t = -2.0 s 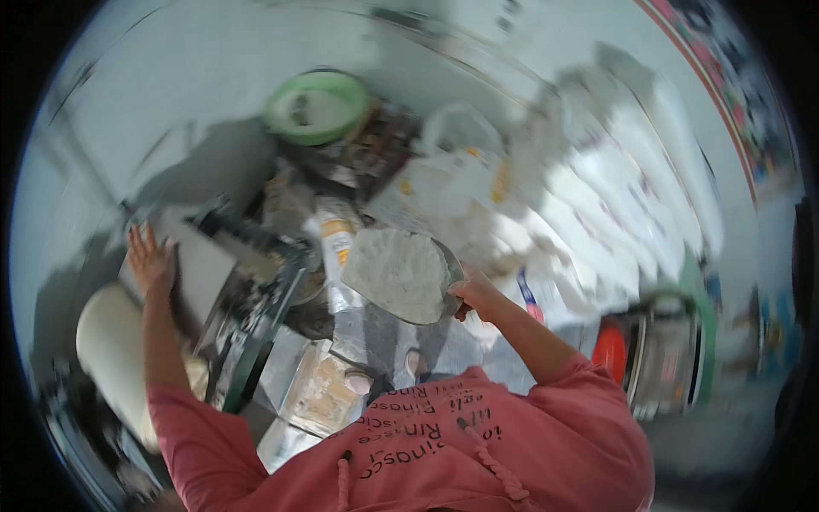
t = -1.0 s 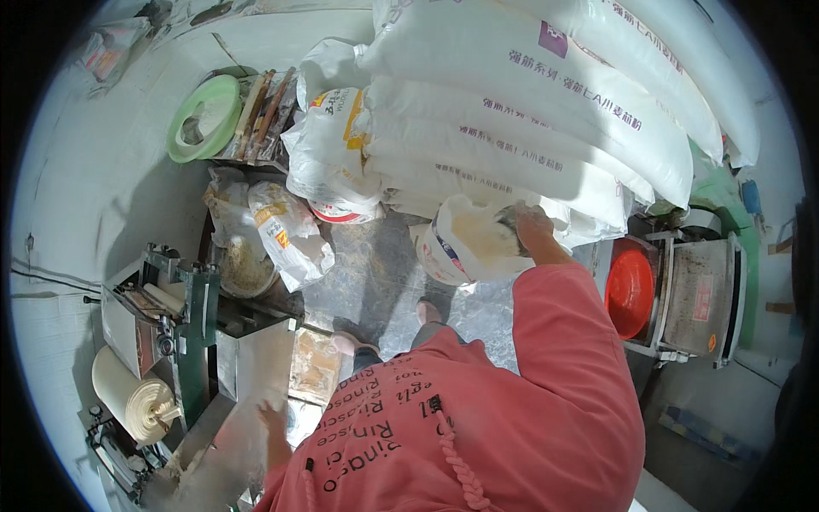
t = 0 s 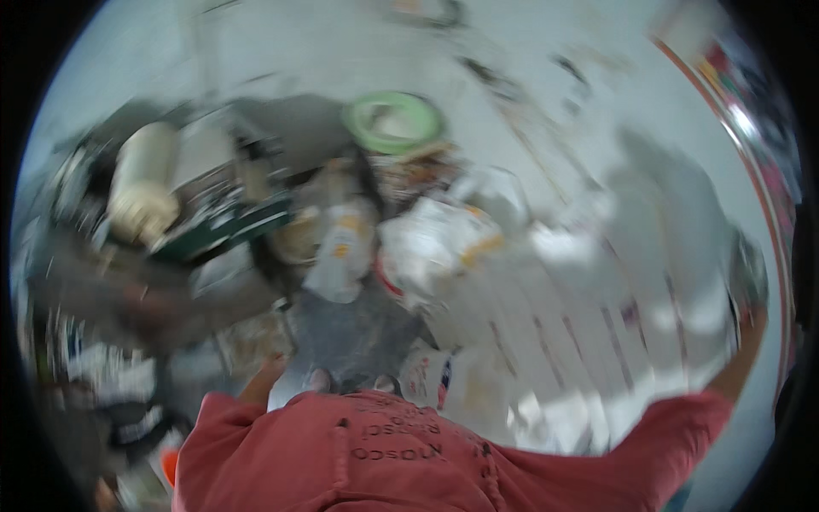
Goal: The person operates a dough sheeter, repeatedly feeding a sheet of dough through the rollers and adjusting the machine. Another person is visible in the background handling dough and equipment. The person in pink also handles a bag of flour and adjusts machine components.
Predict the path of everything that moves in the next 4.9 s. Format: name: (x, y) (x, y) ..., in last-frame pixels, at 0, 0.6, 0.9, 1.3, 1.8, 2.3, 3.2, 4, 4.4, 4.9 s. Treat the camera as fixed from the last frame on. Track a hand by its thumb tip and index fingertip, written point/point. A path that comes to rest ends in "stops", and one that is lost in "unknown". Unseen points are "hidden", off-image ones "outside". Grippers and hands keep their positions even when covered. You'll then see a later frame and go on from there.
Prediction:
left hand: (289, 359)/(286, 361) (290, 424)/(291, 429) (269, 421)/(272, 425) (254, 447)/(261, 451) (217, 349)/(218, 355) (191, 379)/(198, 387) (155, 397)/(160, 401) (65, 304)/(67, 297) (67, 303)/(68, 296) (75, 274)/(78, 260)
right hand: (740, 294)/(734, 297) (730, 153)/(733, 147) (397, 69)/(391, 58) (212, 148)/(218, 127) (189, 150)/(192, 135) (194, 155)/(192, 143) (81, 220)/(82, 212) (103, 196)/(109, 192) (27, 261)/(31, 254) (28, 274)/(27, 260)

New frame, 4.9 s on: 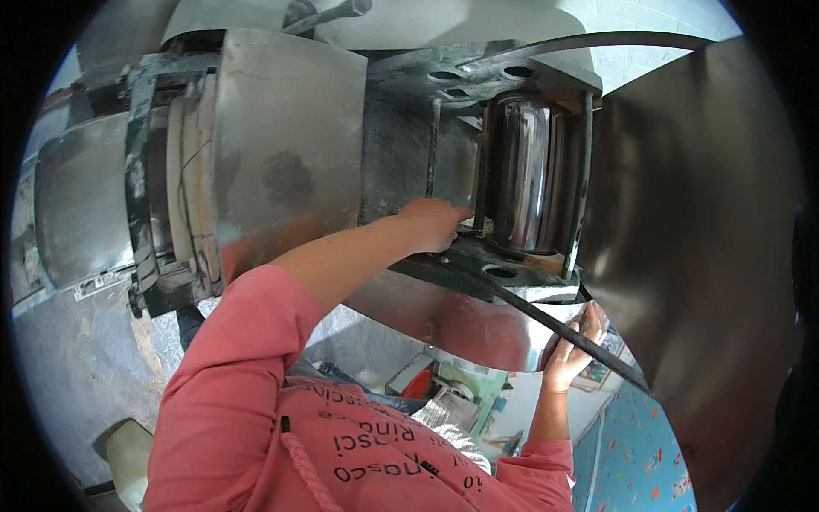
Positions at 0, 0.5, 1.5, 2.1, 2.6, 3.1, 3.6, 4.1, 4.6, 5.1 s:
long flour-dusted metal tray: (412, 160) (412, 160) (412, 160) (412, 160) (412, 160) (412, 160) (412, 160) (415, 157) (417, 179) hidden
left hand: (452, 236)/(467, 216) (477, 244)/(488, 215) (475, 227)/(473, 223) (480, 246)/(490, 231) (483, 212)/(484, 212) (463, 211)/(466, 215) (455, 172)/(451, 191) (428, 167)/(411, 162) (417, 200)/(413, 184) (305, 280)/(316, 253)
right hand: (576, 325)/(590, 308) (577, 330)/(591, 315) (575, 329)/(591, 314) (576, 331)/(592, 317) (577, 331)/(591, 317) (577, 329)/(591, 317) (576, 329)/(590, 312) (575, 325)/(590, 306) (574, 322)/(589, 306) (416, 362)/(426, 344)

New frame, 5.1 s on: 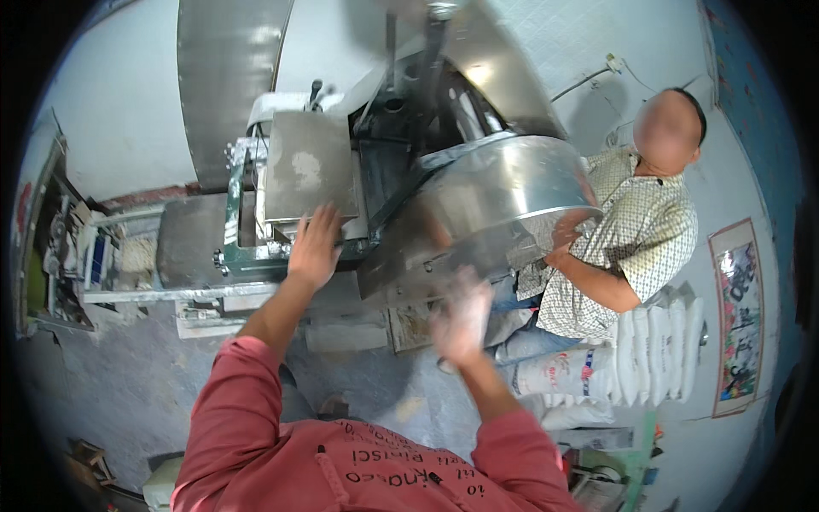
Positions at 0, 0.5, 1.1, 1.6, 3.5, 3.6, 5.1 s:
left hand: (337, 251)/(336, 217) (234, 427)/(228, 426) (271, 374)/(268, 373) (208, 375)/(206, 378) (579, 196)/(576, 181) (574, 192)/(571, 179) (573, 213)/(573, 195)
right hand: (438, 318)/(445, 294) (448, 473)/(449, 469) (363, 460)/(363, 454) (375, 501)/(378, 499) (558, 250)/(558, 240) (557, 241)/(559, 230) (547, 226)/(543, 222)

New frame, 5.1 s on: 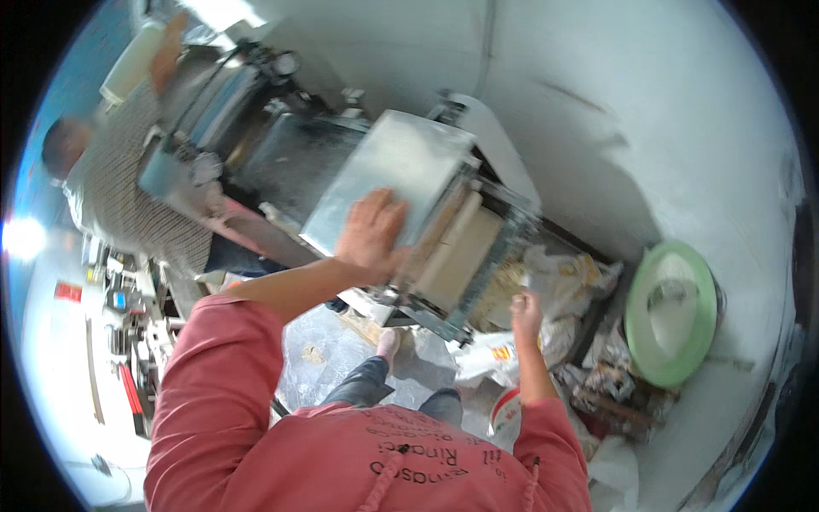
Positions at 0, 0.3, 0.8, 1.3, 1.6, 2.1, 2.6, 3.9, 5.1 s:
long flour-dusted metal tray: (305, 173) (305, 173) (303, 182) (310, 179) (309, 176) (302, 176) (304, 178) (513, 298) (601, 393)
left hand: (402, 248)/(406, 203) (446, 272)/(455, 254) (475, 259)/(476, 247) (472, 244)/(474, 226) (471, 250)/(475, 236) (472, 237)/(472, 231) (459, 254)/(466, 240) (460, 234)/(453, 212) (481, 338)/(488, 337)
right hand: (518, 297)/(522, 286) (448, 278)/(449, 263) (449, 269)/(451, 253) (440, 257)/(449, 241) (452, 242)/(453, 243) (451, 243)/(446, 254) (457, 246)/(459, 252) (626, 365)/(628, 357) (689, 491)/(690, 487)

